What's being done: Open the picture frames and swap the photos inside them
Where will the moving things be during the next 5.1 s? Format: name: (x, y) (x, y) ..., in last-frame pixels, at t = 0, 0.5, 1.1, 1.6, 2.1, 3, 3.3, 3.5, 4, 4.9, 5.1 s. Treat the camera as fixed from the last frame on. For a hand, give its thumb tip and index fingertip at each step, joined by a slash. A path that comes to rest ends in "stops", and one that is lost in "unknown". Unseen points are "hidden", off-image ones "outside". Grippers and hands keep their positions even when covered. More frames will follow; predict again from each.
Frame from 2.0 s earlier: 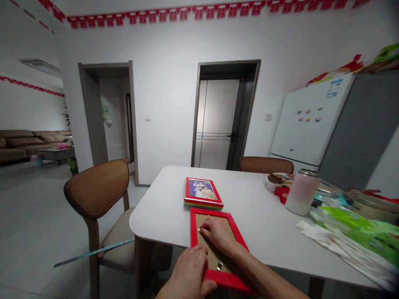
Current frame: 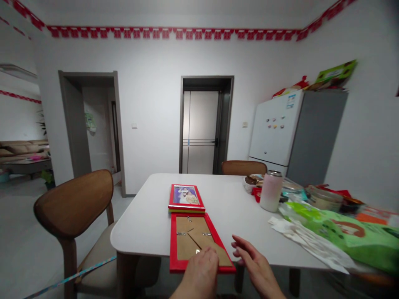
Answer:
red picture frame with photo of couple in red and black: (197, 241) (226, 232) (247, 220) (238, 223) stops
red picture frame for purple wedding photo: (186, 196) (186, 196) (186, 196) (186, 196) (184, 199) (193, 245) (189, 248) (190, 248) (190, 250) (189, 245) (188, 245)
left hand: (213, 270)/(221, 259) (231, 237)/(234, 221) (227, 236)/(227, 225) (217, 237)/(215, 225) unknown

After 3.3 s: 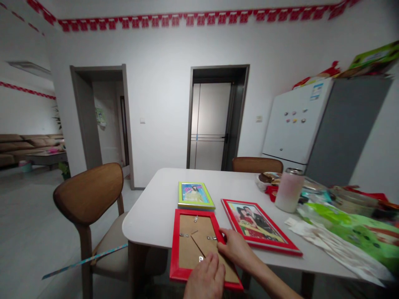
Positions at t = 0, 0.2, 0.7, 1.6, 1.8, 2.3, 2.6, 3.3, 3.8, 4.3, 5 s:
brown backing board of red frame: (201, 243) (201, 244) (196, 246) (197, 240) (196, 240) (196, 238) (197, 239) (201, 240) (200, 239) (193, 231) (156, 233)
left hand: (220, 281)/(226, 264) (213, 290)/(212, 258) (199, 291)/(191, 264) (199, 284)/(194, 259) (199, 284)/(194, 258) (199, 285)/(195, 253) (200, 286)/(194, 245) (195, 260)/(194, 233) (188, 251)/(198, 237) (178, 241)/(185, 233) (144, 256)/(149, 233)
right hand: (222, 242)/(216, 234) (220, 240)/(216, 237) (209, 226)/(206, 227) (186, 229)/(185, 231) (188, 228)/(186, 229) (201, 257)/(196, 250) (207, 246)/(201, 232) (207, 228)/(201, 222) (203, 218)/(197, 216) (205, 213)/(198, 209) (225, 239)/(221, 223)

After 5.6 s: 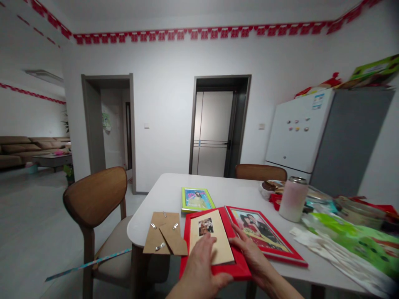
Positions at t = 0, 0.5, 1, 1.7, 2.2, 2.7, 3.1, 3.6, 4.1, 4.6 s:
red picture frame for purple wedding photo: (212, 243) (210, 243) (211, 246) (211, 247) (212, 246) (212, 246) (212, 246) (212, 246) (212, 246) (221, 247)
brown backing board of red frame: (164, 233) (164, 233) (164, 233) (164, 233) (164, 233) (164, 233) (164, 233) (163, 228) (176, 226) (223, 244)
purple wedding photo with cream printed back: (210, 237) (194, 208) (181, 239) (181, 238) (200, 229) (213, 239) (210, 242) (213, 241) (213, 241) hidden
left hand: (223, 277)/(211, 238) (195, 233)/(198, 216) (163, 252)/(163, 239) (181, 262)/(190, 244) (185, 229)/(184, 219) (209, 287)/(203, 252) (207, 288)/(203, 257) (151, 251)/(159, 235) (182, 255)/(191, 243) (223, 269)/(228, 269)
right hand: (230, 235)/(232, 224) (224, 238)/(228, 222) (233, 245)/(231, 239) (229, 250)/(228, 242) (215, 231)/(207, 224) unknown

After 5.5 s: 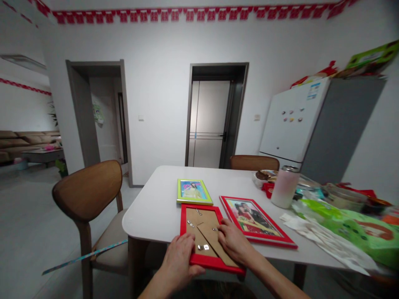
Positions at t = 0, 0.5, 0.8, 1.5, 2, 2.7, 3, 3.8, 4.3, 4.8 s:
red picture frame for purple wedding photo: (207, 236) (205, 234) (204, 233) (203, 236) (202, 239) (211, 210) (242, 208) (251, 213) stops
brown backing board of red frame: (207, 235) (205, 231) (203, 230) (199, 233) (198, 236) (229, 204) hidden hidden hidden hidden
purple wedding photo with cream printed back: hidden hidden hidden hidden hidden hidden (241, 206) (248, 210) (252, 213) (252, 213)
lime green picture frame: (193, 191) (193, 191) (193, 191) (193, 191) (193, 191) (193, 191) (193, 191) (198, 190) (210, 201) (214, 223)
blue photo of woman in pale dress: (193, 190) (193, 190) (193, 190) (193, 190) (193, 190) (193, 190) (193, 190) (198, 188) (210, 199) hidden
left hand: (203, 275)/(196, 238) (204, 272)/(196, 240) (202, 272)/(195, 241) (201, 276)/(195, 242) (200, 284)/(193, 245) (211, 235)/(210, 218) (229, 211)/(217, 201) (198, 206)/(196, 195) (204, 218)/(199, 209) unknown
right hand: (219, 229)/(218, 235) (205, 257)/(199, 256) (206, 255)/(197, 244) (193, 231)/(186, 231) (196, 210)/(197, 212) (223, 231)/(215, 231) (257, 215)/(251, 209) (239, 204)/(238, 199) unknown

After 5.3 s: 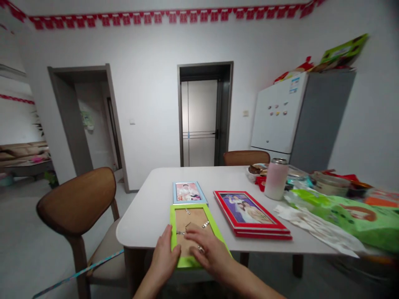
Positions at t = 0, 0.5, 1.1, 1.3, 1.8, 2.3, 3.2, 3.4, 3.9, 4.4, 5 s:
lime green picture frame: (196, 233) (196, 235) (194, 235) (194, 236) (193, 235) (194, 234) (196, 235) (196, 234) (191, 254) (191, 254) (193, 236)
brown backing board of green frame: (196, 230) (193, 234) (189, 234) (187, 235) (186, 234) (186, 232) (158, 225) (150, 228) (178, 226) (155, 230) (147, 232)
white backing sheet: hidden hidden hidden hidden hidden hidden hidden (153, 248) (200, 210) (198, 230) (197, 232)
right hand: (195, 248)/(185, 235) (206, 221)/(203, 225) (181, 225)/(182, 231) (184, 217)/(185, 223) (187, 215)/(187, 210) (202, 253)/(193, 247) (210, 227)/(210, 217) (218, 233)/(213, 221) (196, 214)/(189, 213) (209, 219)/(208, 224) (212, 227)/(211, 220)

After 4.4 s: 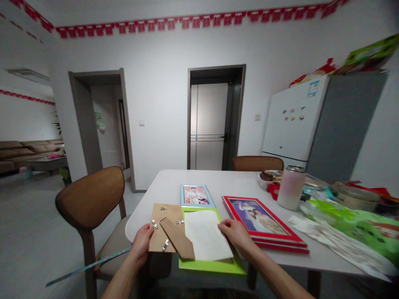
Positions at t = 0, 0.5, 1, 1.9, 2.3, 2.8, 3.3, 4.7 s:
brown backing board of green frame: (168, 229) (159, 231) (148, 231) (148, 231) (148, 231) (148, 231) (148, 231) (177, 219)
blue photo of woman in pale dress: hidden hidden hidden (175, 238) (175, 238) (174, 210) (212, 239) hidden
white backing sheet: (207, 234) (206, 237) (205, 227) hidden hidden (175, 211) (211, 236) (199, 247)
left hand: (160, 226)/(160, 228) (154, 227)/(151, 217) (220, 257)/(207, 227) (157, 249)/(154, 235) (167, 264)/(169, 239) (167, 227)/(171, 216) (182, 239)/(177, 226) (170, 240)/(180, 227)
right hand: (219, 224)/(218, 229) (222, 232)/(221, 226) unknown

